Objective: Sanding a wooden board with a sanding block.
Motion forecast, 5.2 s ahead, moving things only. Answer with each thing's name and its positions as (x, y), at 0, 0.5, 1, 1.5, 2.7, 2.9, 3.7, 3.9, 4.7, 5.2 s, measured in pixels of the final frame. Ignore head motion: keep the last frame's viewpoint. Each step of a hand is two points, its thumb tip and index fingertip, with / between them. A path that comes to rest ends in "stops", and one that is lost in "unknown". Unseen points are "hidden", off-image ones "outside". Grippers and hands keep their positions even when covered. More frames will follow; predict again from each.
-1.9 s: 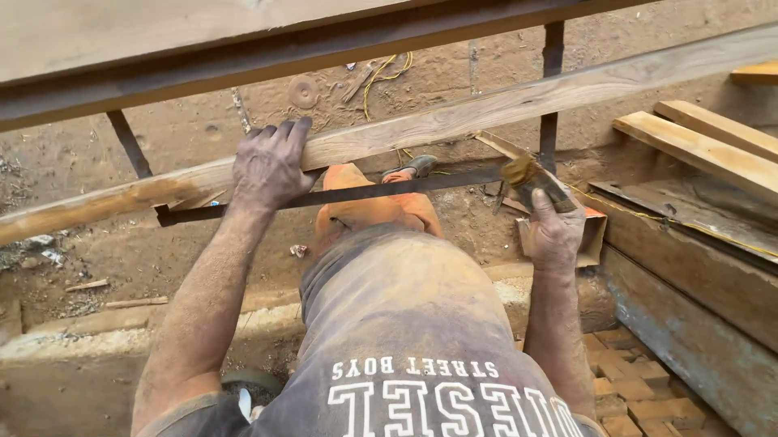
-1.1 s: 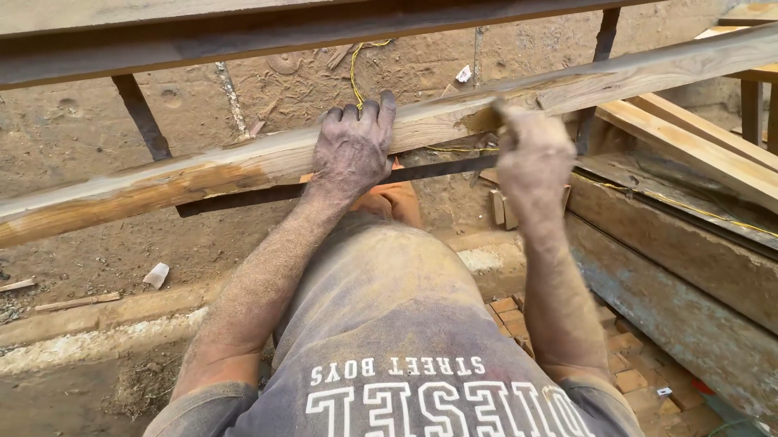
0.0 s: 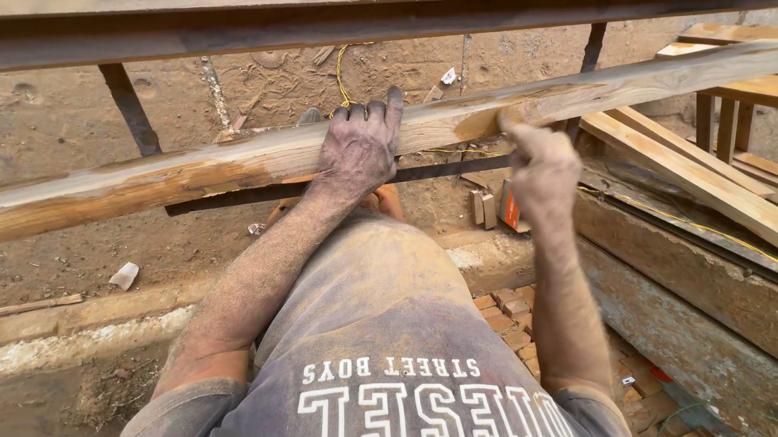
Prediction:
long wooden board: (407, 130) (402, 134) (397, 137) (396, 135) (449, 134) (454, 134) (474, 128) (477, 135) (428, 133) (424, 135)
flat metal putty scraper: (511, 127) (514, 163) (547, 152) (470, 164) (525, 138) (465, 165) (621, 142) (565, 162) (761, 122) (722, 122)
left hand: (384, 143)/(390, 85) (388, 135)/(393, 85) (412, 156)/(398, 89) (392, 115)/(369, 68) (396, 118)/(374, 81) (405, 121)/(383, 90) (395, 166)/(394, 120) (389, 176)/(391, 133) (336, 163)/(323, 127) (333, 157)/(313, 123)
right hand: (522, 134)/(514, 127) (499, 164)/(502, 153) (533, 158)/(530, 142) (472, 157)/(475, 143) (531, 151)/(526, 136) (485, 160)/(481, 152) (611, 146)/(607, 145) (585, 158)/(578, 152) (754, 132)/(766, 118) (744, 125)/(735, 121)

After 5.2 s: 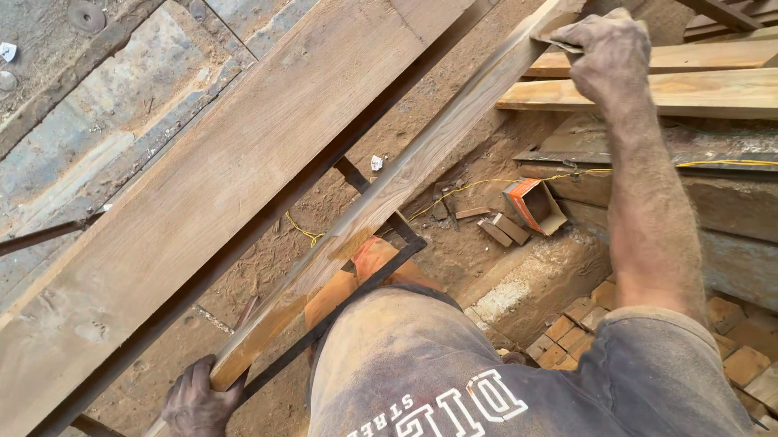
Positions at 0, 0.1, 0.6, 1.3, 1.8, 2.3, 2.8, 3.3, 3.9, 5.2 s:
long wooden board: (319, 267) (318, 270) (315, 270) (312, 270) (309, 269) (335, 265) (346, 280) (336, 278) (348, 286) (376, 250)
flat metal putty scraper: (557, 42) (584, 31) (582, 9) (547, 61) (521, 71) (512, 175) (522, 247) (503, 257) (524, 219) (611, 101)
left hand: (243, 366)/(212, 360) (242, 366)/(211, 361) (245, 367)/(213, 361) (241, 366)/(208, 360) (235, 366)/(206, 359) (278, 356)/(247, 338) (283, 359)/(266, 329) (262, 291)/(261, 306) (264, 308)/(262, 317) (256, 325)/(261, 338)
right hand: (582, 28)/(570, 29) (582, 25)/(569, 28) (593, 16)/(588, 7) (554, 75)/(550, 56) (536, 77)/(526, 75) (508, 181)/(512, 163) (516, 250)/(518, 237) (501, 258)/(504, 250) (525, 219)/(525, 211) (598, 105)/(602, 92)

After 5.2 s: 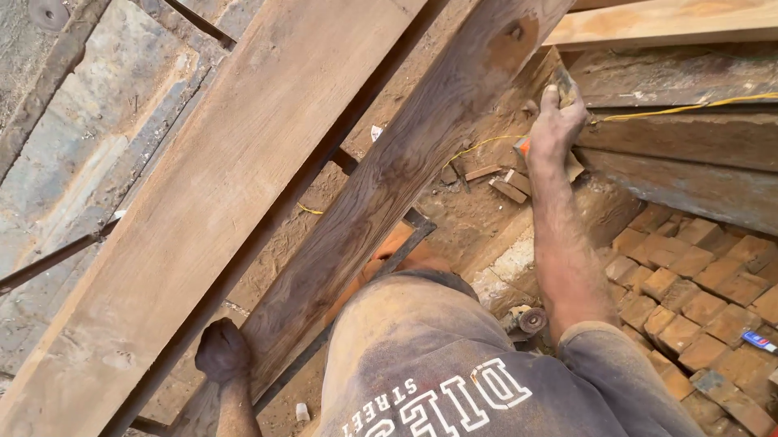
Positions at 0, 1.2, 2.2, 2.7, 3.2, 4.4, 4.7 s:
long wooden board: (334, 249) (339, 261) (343, 225) (402, 165) stops
flat metal putty scraper: (557, 80) (512, 143) (390, 243) (379, 299) (376, 329) (319, 279) (323, 315)
left hand: (221, 330)/(228, 341) (231, 311)/(236, 323) (265, 266)/(256, 265) (283, 392)/(254, 397) (363, 385)/(361, 382) (300, 412)/(306, 409) (282, 418)/(288, 412)
right hand: (542, 87)/(548, 70) (502, 156)/(499, 140) (399, 253)/(393, 235) (381, 306)/(373, 290) (374, 334)/(367, 318) (324, 280)/(320, 272) (325, 311)/(314, 304)

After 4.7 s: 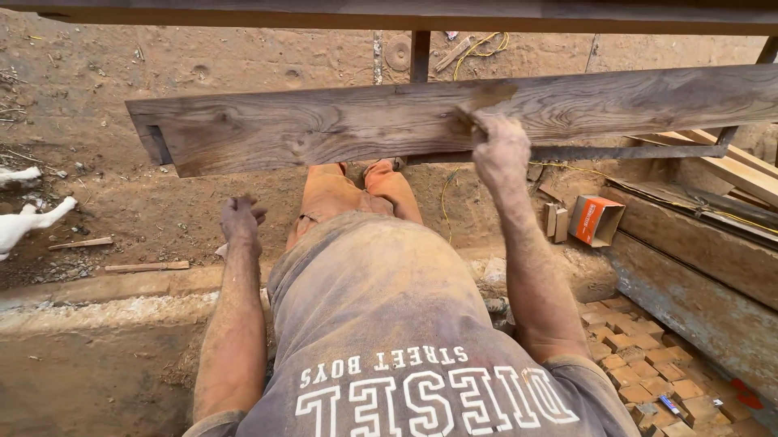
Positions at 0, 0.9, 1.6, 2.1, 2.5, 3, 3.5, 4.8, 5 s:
long wooden board: (577, 107) (577, 107) (530, 109) (512, 120) (513, 122) (505, 114) (511, 107) (531, 87) (534, 85)
flat metal putty scraper: (472, 123) (432, 141) (402, 149) (347, 157) (319, 137) (412, 151) (410, 126) (404, 124) (404, 126)
left hand: (245, 193)/(250, 195) (228, 197)/(238, 201) (159, 110)/(163, 113) (163, 112)/(157, 107) (178, 108)/(178, 108) (168, 114)/(152, 102) (165, 110)/(154, 100) (150, 106)/(153, 100) (147, 104)/(148, 99)
right hand: (485, 119)/(479, 106) (437, 147)/(432, 131) (410, 157)/(404, 142) (358, 157)/(340, 146) (323, 136)/(311, 130) (415, 155)/(403, 140) (407, 136)/(401, 121) (408, 129)/(403, 112) (417, 127)/(414, 112)

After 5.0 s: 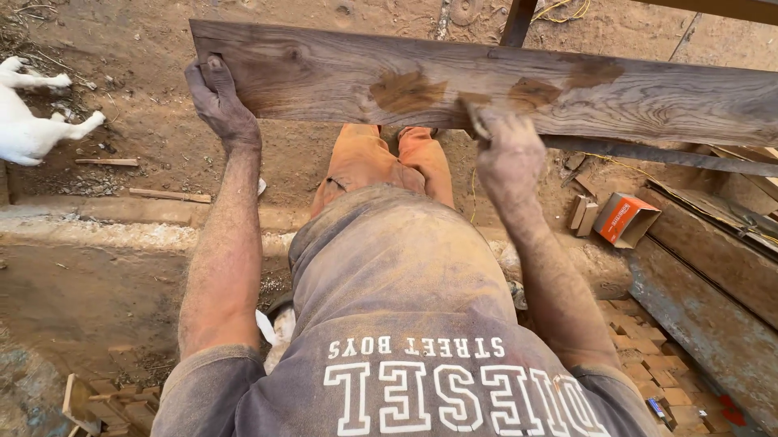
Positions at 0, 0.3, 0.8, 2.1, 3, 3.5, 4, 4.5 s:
long wooden board: (632, 98) (628, 99) (627, 104) (589, 103) (599, 91) (608, 83) (617, 68) (774, 32)
flat metal putty scraper: (474, 120) (454, 97) (532, 86) (493, 180) (494, 170) (486, 170) (517, 181) (621, 218)
left hand: (214, 64)/(211, 56) (215, 66)/(214, 60) (215, 73)/(214, 69) (185, 68)/(190, 92) outside outside/(149, 2) (235, 11)/outside (708, 61)/(735, 16)
right hand: (488, 123)/(488, 107) (486, 102)/(476, 82) (534, 97)/(526, 85) (494, 183)/(495, 170) (493, 176)/(495, 161) (485, 178)/(485, 164) (517, 188)/(516, 176) (621, 221)/(622, 211)

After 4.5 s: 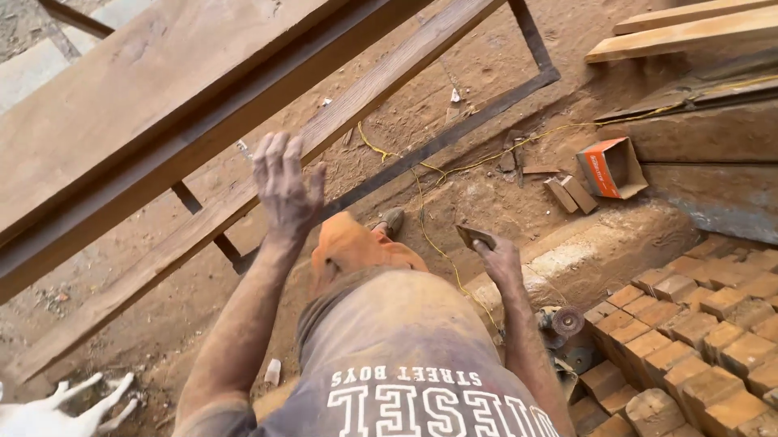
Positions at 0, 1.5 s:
long wooden board: (340, 115) (357, 125)
flat metal putty scraper: (475, 238) (504, 96)
left hand: (322, 162)/(296, 138) (352, 111)/(335, 85)
right hand: (475, 242)/(474, 231) (505, 97)/(504, 89)

